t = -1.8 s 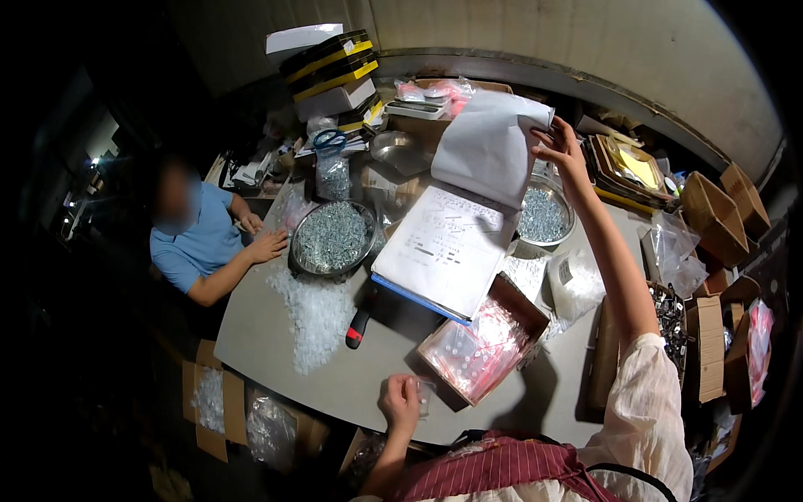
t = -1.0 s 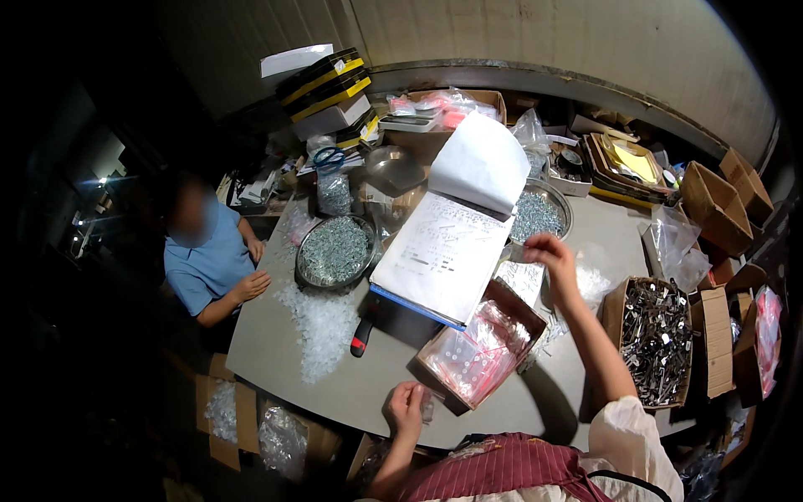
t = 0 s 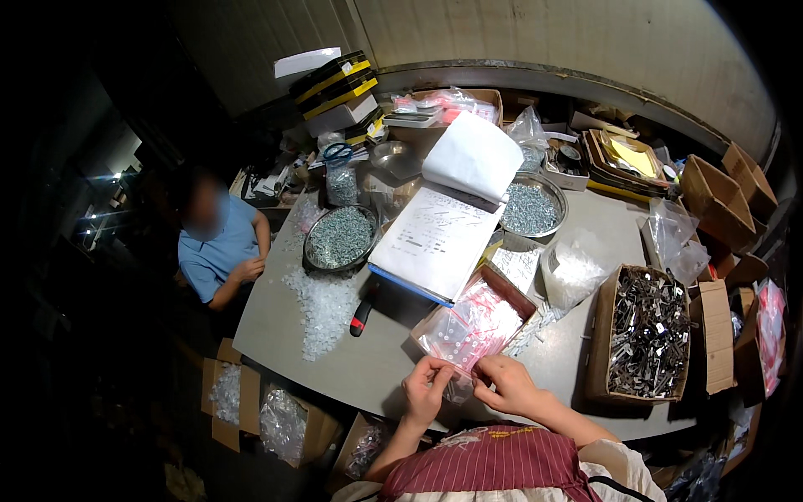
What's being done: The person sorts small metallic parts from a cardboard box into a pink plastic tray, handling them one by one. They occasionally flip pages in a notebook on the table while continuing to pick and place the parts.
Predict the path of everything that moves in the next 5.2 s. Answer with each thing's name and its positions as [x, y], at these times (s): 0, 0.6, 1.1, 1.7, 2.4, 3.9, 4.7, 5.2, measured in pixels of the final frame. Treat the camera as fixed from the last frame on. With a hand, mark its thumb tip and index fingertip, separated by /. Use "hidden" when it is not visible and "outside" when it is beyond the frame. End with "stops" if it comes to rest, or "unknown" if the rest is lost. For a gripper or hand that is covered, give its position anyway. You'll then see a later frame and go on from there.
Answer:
white notebook pages: [473, 157] [473, 157] [473, 157] [481, 161] [435, 229] [489, 149] [485, 156] [485, 156]
small clear zip bag: [459, 387] [403, 377] [410, 388] [409, 384] [410, 387] [412, 387] [415, 378] [474, 371]
left hand: [449, 368]/[449, 367] [385, 360]/[386, 360] [394, 371]/[396, 373] [392, 373]/[392, 374] [395, 374]/[394, 375] [397, 372]/[396, 372] [398, 363]/[400, 363] [453, 359]/[458, 353]
right hand: [475, 387]/[482, 377] [489, 278]/[491, 275] [471, 273]/[469, 287] [517, 175]/[524, 178] [477, 270]/[462, 249] [486, 212]/[486, 196] [469, 330]/[462, 310] [487, 377]/[483, 379]

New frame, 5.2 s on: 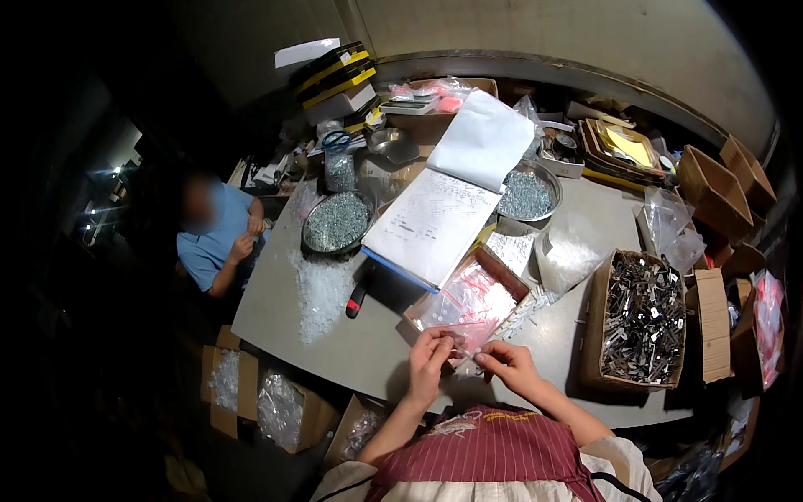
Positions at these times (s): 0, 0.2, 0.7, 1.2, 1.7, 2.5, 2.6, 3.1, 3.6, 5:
small clear zip bag: [467, 350] [476, 366] [460, 363] [427, 363] hidden hidden hidden hidden hidden hidden
small clear zip bag: hidden hidden hidden hidden hidden [489, 364] [489, 364] [483, 382] [489, 369] [496, 380]
left hand: [446, 338]/[451, 332] [469, 360]/[470, 355] [448, 364]/[451, 356] [421, 378]/[428, 370] [385, 439]/[388, 437] [484, 361]/[483, 351] [486, 362]/[487, 355] [482, 357]/[480, 354] [490, 374]/[489, 358] [502, 383]/[504, 370]
right hand: [479, 357]/[476, 359] [487, 361]/[483, 365] [484, 368]/[476, 356] [481, 357]/[470, 341] [469, 314]/[475, 303] [501, 347]/[494, 332] [499, 372]/[492, 355] [489, 382]/[485, 381] [511, 388]/[495, 369] [508, 385]/[503, 376]

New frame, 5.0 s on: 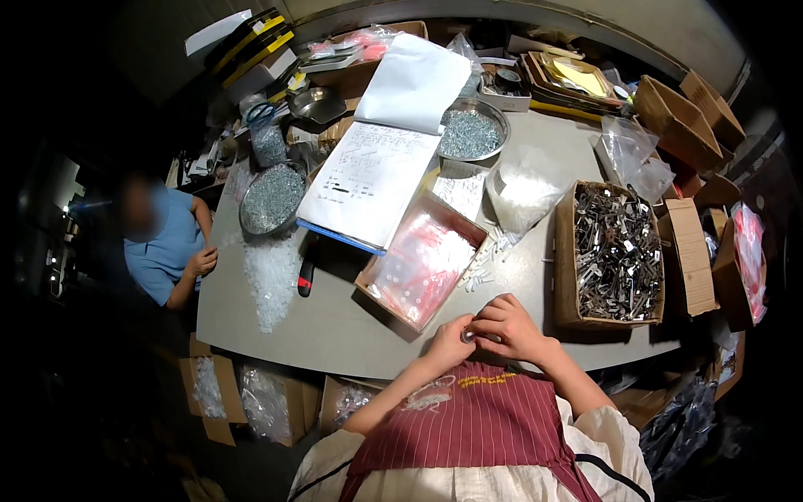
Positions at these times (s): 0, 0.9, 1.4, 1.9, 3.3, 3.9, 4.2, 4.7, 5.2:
small clear zip bag: [468, 335] [476, 329] [468, 330] [457, 326] [491, 323] [497, 314] [485, 317] [460, 316] [358, 381]
slotted metal bracket: hidden hidden hidden hidden [497, 325] [506, 328] [491, 329] [468, 332] hidden
left hand: [475, 337]/[474, 322] [487, 335]/[482, 325] [482, 334]/[479, 330] [471, 329]/[469, 325] [510, 328]/[512, 314] [485, 298]/[492, 288] [479, 284]/[478, 291] [444, 298]/[445, 304] [351, 364]/[357, 374]
right hand: [481, 341]/[474, 332] [586, 278]/[598, 271] [601, 270]/[599, 265] [609, 239]/[613, 234] [519, 329]/[502, 311] [517, 296]/[514, 293] [503, 297]/[503, 288] [467, 308]/[471, 305] [427, 259]/[429, 241]

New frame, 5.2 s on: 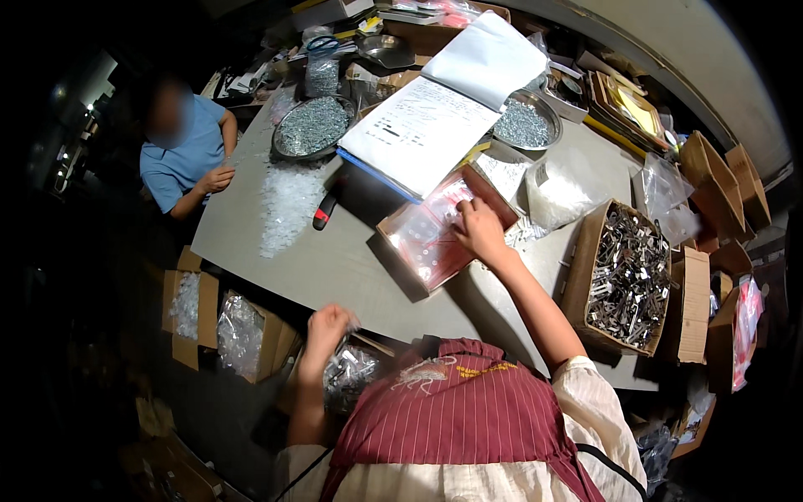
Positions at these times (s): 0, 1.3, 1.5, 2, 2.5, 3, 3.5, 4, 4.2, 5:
small clear zip bag: hidden [458, 292] [459, 306] [496, 309] [504, 313] [480, 309] [475, 309] [517, 303] [515, 309] [506, 287]
slotted metal bracket: hidden hidden hidden hidden hidden hidden [639, 258] [550, 279] [531, 302] [506, 295]
small white plastic pegs: hidden [506, 263] [507, 271] [513, 298] hidden hidden hidden hidden hidden hidden
left hand: [346, 310]/[350, 321] [449, 296]/[453, 287] [458, 299]/[456, 294] [491, 313]/[487, 303] [496, 318]/[515, 288] [488, 318]/[493, 299] [484, 319]/[487, 302] [532, 315]/[529, 296] [518, 316]/[524, 298] [501, 281]/[502, 274]
right hand: [453, 227]/[460, 210] [509, 270]/[516, 265] [516, 284]/[517, 282] [515, 304]/[517, 295] [514, 348]/[496, 316] [609, 283]/[613, 268] [636, 258]/[640, 263] [559, 296]/[563, 289] [531, 330]/[517, 313] [525, 296]/[531, 286]

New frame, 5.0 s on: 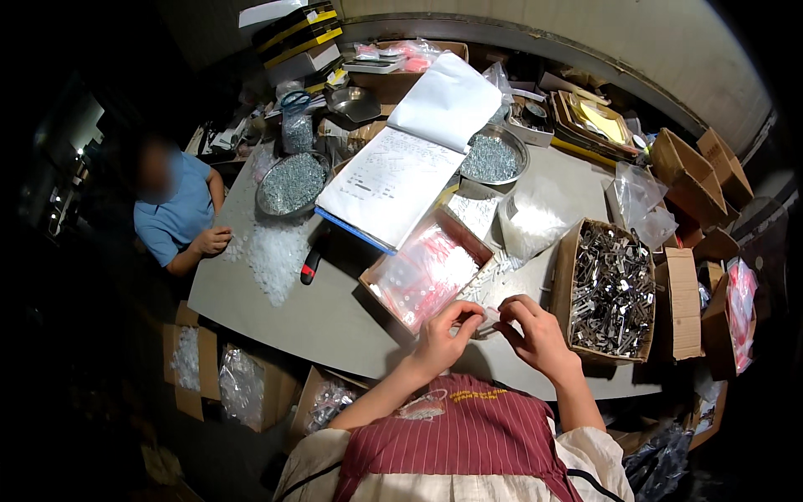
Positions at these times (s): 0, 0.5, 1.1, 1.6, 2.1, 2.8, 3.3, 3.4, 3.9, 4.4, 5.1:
small clear zip bag: [483, 323] [472, 334] [383, 346] hidden hidden hidden hidden hidden hidden hidden hidden
small clear zip bag: hidden hidden hidden [423, 289] [433, 304] [429, 325] [451, 326] [449, 328] [470, 332] [471, 350] [455, 342]
slotted metal bracket: [484, 330] [471, 339] [387, 359] hidden hidden hidden hidden hidden hidden hidden hidden
small white plastic pegs: hidden hidden hidden hidden hidden [483, 285] [502, 294] [500, 293] [482, 325] hidden hidden
left hand: [477, 318]/[478, 310] [466, 325]/[465, 322] [363, 329]/[366, 331] [360, 385]/[361, 397] [440, 317]/[428, 294] [425, 318]/[430, 312] [452, 322]/[443, 319] [459, 327]/[448, 322] [464, 336]/[469, 319] [471, 342]/[473, 332] [467, 350]/[463, 337]
right hand: [503, 328]/[506, 319] [476, 334]/[480, 326] [419, 325]/[424, 318] [430, 291]/[434, 280] [460, 298]/[459, 296] [473, 301]/[481, 296] [505, 300]/[505, 294] [501, 301]/[501, 296] [495, 337]/[485, 319] [491, 369]/[478, 347] [580, 311]/[591, 318]

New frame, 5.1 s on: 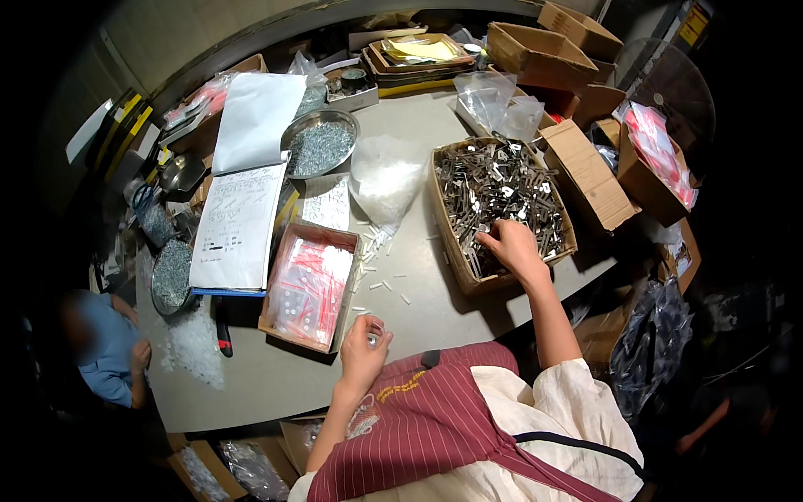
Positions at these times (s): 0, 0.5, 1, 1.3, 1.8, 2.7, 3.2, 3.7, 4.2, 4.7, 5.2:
small clear zip bag: [374, 335] [361, 341] [377, 336] [369, 344] [376, 311] [366, 313] [358, 328] [365, 323] [375, 307] [381, 306] [388, 315]
slotted metal bracket: hidden hidden hidden [472, 212] [395, 278] hidden hidden [372, 291] [372, 308] [385, 302] [391, 310]
left hand: [389, 335]/[377, 327] [376, 336]/[364, 329] [391, 332]/[381, 325] [385, 339]/[375, 332] [393, 313]/[380, 305] [358, 305]/[360, 302] [344, 312]/[354, 306] [355, 311]/[362, 305] [390, 311]/[377, 299] [392, 320]/[379, 308] [395, 320]/[379, 310]
right hand: [480, 238]/[497, 238] [497, 239]/[508, 238] [478, 234]/[474, 224] [480, 230]/[466, 219] [410, 286]/[411, 276] [381, 285]/[370, 280] [371, 310]/[358, 305] [391, 286]/[385, 275] [381, 297]/[390, 304] [402, 294]/[402, 294] [399, 304]/[412, 307]

